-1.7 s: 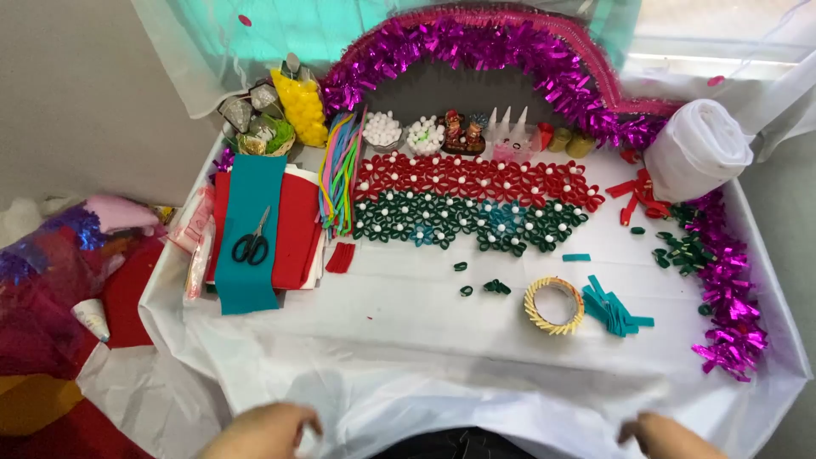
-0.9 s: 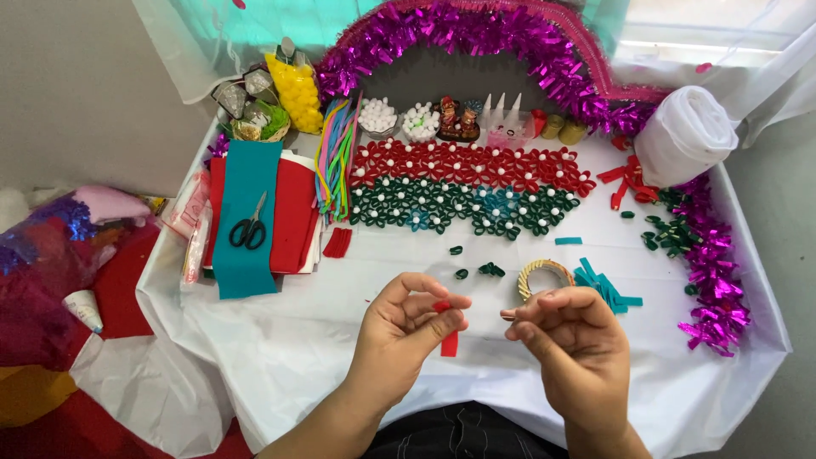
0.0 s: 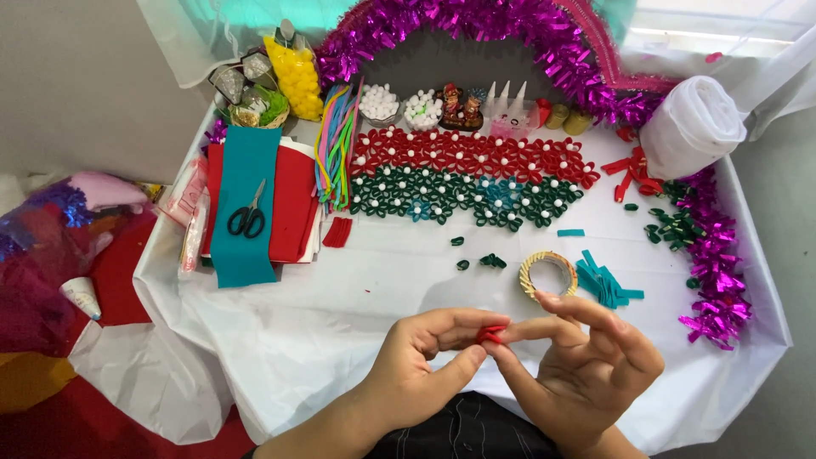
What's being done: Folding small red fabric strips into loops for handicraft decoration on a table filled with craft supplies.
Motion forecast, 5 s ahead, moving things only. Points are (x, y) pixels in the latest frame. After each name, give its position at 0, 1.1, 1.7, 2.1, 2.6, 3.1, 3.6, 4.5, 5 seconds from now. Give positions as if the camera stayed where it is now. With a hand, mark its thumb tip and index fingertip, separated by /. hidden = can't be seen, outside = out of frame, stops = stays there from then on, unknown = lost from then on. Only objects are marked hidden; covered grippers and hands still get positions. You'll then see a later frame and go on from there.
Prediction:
small red fabric strip: (491, 334) (486, 340) (491, 339) (492, 346) (492, 349) (485, 357) (481, 354) (475, 357) (471, 358)
left hand: (487, 348)/(504, 319) (488, 355)/(499, 310) (488, 346)/(490, 348) (492, 354)/(490, 355) (495, 357)/(492, 359) (492, 364)/(491, 363) (490, 362)/(489, 350) (486, 358)/(484, 356) (485, 360)/(483, 358)
right hand: (492, 353)/(611, 328) (500, 349)/(597, 297) (530, 350)/(587, 290) (511, 346)/(548, 270) (505, 350)/(551, 262) (502, 359)/(568, 277) (500, 361)/(562, 294) (501, 361)/(563, 297) (498, 365)/(565, 313)

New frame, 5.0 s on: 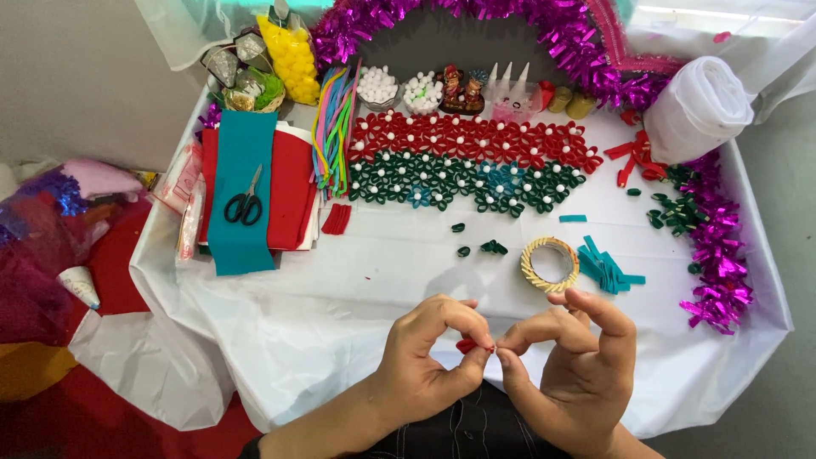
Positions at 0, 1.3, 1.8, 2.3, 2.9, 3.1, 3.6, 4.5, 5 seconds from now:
small red fabric strip: (473, 346) (486, 367) (431, 275) (382, 253) stops
small red fabric strip: hidden hidden hidden hidden hidden hidden hidden (346, 217) (485, 265)
stack of red fabric strips: (337, 218) (337, 218) (337, 218) (337, 218) (345, 214) (348, 215) (348, 217) (357, 219) (351, 220)
left hand: (488, 348)/(486, 346) (493, 369)/(488, 362) (432, 282)/(422, 267) (349, 238)/(346, 227) (341, 231)/(333, 215) (335, 226)/(337, 219) (332, 228)/(328, 218) (339, 226)/(338, 221) (486, 290)/(491, 282)
right hand: (500, 352)/(570, 300) (499, 369)/(520, 278) (542, 300)/(562, 271) (577, 303)/(595, 284) (597, 304)/(611, 294) (591, 305)/(605, 296) (584, 286)/(595, 278) (587, 281)/(582, 265) (532, 308)/(550, 287)

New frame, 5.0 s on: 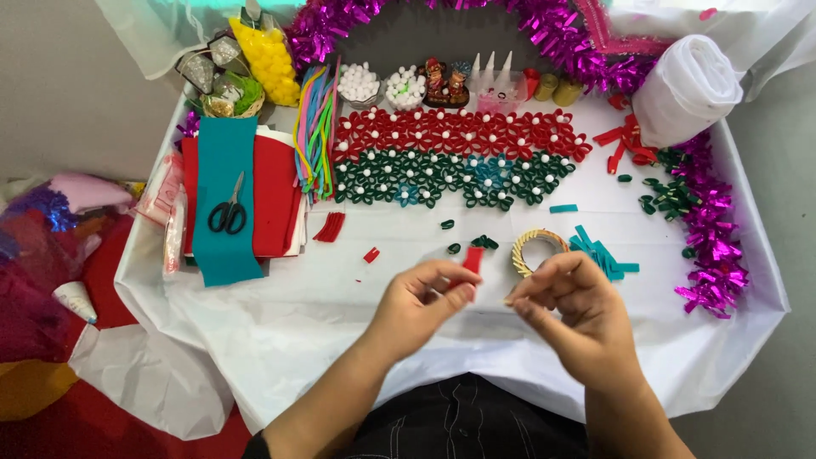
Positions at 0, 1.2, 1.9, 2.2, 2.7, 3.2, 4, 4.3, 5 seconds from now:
small red fabric strip: (471, 265) (480, 296) (468, 308) (470, 315) (475, 311) (477, 333) (475, 339) (474, 340) (469, 350)
left hand: (473, 291)/(477, 282) (346, 253)/(338, 229) (470, 325)/(463, 316) (468, 324)/(452, 307) (472, 315)/(469, 305) (477, 334)/(474, 328) (486, 348)/(477, 335) (480, 340)/(480, 335) (478, 347)/(475, 346)
right hand: (518, 308)/(535, 286) (494, 304)/(543, 264) (489, 317)/(527, 271) (482, 337)/(538, 283) (482, 319)/(541, 284) (497, 336)/(508, 296) (496, 334)/(508, 300) (489, 345)/(523, 299) (494, 346)/(542, 316)

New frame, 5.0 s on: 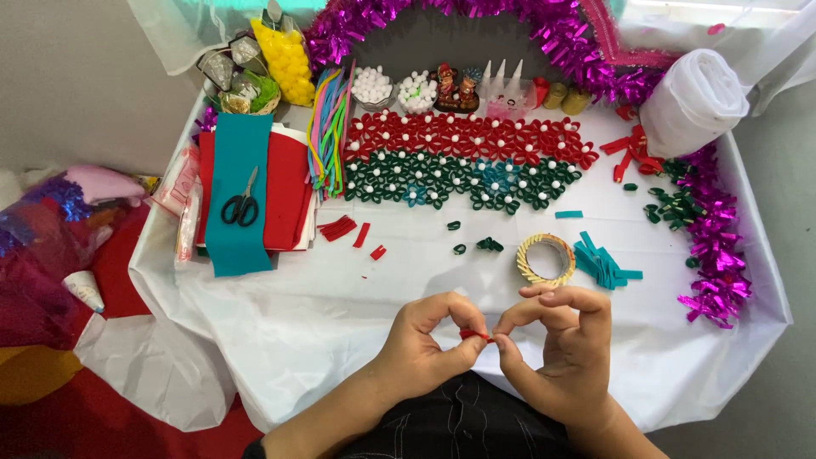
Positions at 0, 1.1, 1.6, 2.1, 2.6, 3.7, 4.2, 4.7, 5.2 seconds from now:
small red fabric strip: (476, 335) (465, 304) (381, 257) stops
small red fabric strip: (361, 235) (361, 235) (361, 235) (362, 229) (384, 228) (483, 294) (487, 297) (489, 291) (368, 216)
left hand: (483, 338)/(480, 337) (469, 314)/(460, 295) (373, 255)/(375, 253) (358, 237)/(357, 221) (381, 230)/(372, 231) (476, 307)/(480, 303) (482, 309)/(483, 305) (479, 318)/(481, 302) (356, 234)/(355, 228)
right hand: (499, 338)/(546, 308) (503, 317)/(517, 277) (564, 295)/(572, 280) (597, 301)/(604, 293) (575, 311)/(585, 300) (486, 309)/(491, 316) (490, 314)/(495, 301) (486, 308)/(487, 312) (575, 253)/(578, 243)

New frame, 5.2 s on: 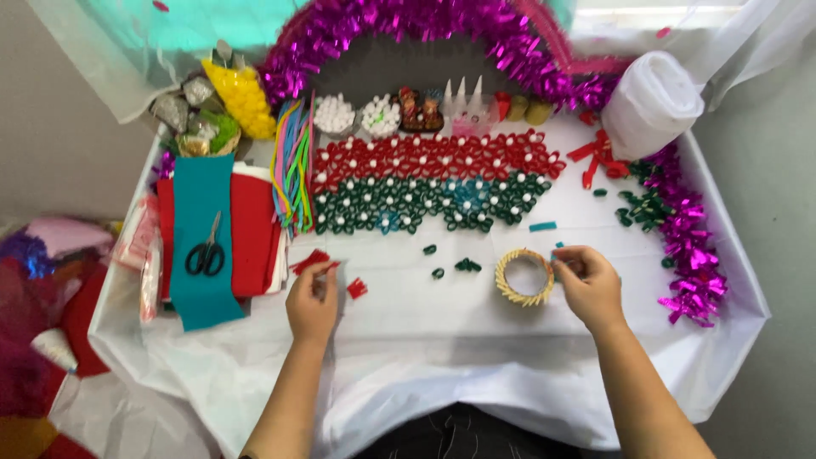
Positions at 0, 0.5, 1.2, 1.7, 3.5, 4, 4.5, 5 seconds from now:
small red fabric strip: (331, 265) (339, 266) (342, 270) (341, 270) (341, 273) (341, 273) (324, 250) (428, 278)
left hand: (331, 269)/(330, 264) (338, 273)/(341, 268) (342, 277)/(340, 270) (342, 277)/(340, 271) (343, 281)/(340, 274) (342, 282)/(340, 273) (325, 257)/(325, 250) (423, 283)/(429, 274)
right hand: (553, 266)/(555, 255) (526, 253)/(524, 240) (528, 254)/(525, 257) (535, 250)/(534, 250) unknown

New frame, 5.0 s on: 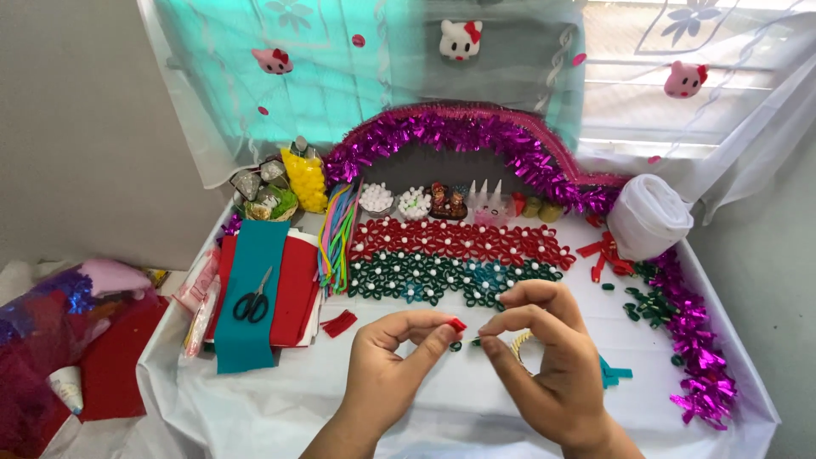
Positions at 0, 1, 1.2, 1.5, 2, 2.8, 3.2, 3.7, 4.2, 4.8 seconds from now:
small red fabric strip: (455, 326) (471, 349) (472, 349) (477, 348) (478, 356) (481, 374) (482, 386) (480, 386) (479, 397) (398, 331)
left hand: (452, 329)/(456, 323) (471, 358)/(473, 348) (469, 357)/(476, 348) (470, 351)/(475, 346) (471, 361)/(475, 357) (476, 376)/(475, 374) (472, 382)/(475, 385) (467, 384)/(473, 378) (469, 390)/(474, 390) (392, 328)/(397, 325)
right hand: (490, 338)/(488, 333) (487, 337)/(493, 341) (488, 337)/(495, 345) (494, 353)/(519, 344) (486, 355)/(510, 348) (489, 371)/(497, 370) (492, 378)/(500, 377) (490, 384)/(498, 378) (495, 392)/(493, 394) (470, 420)/(475, 409)

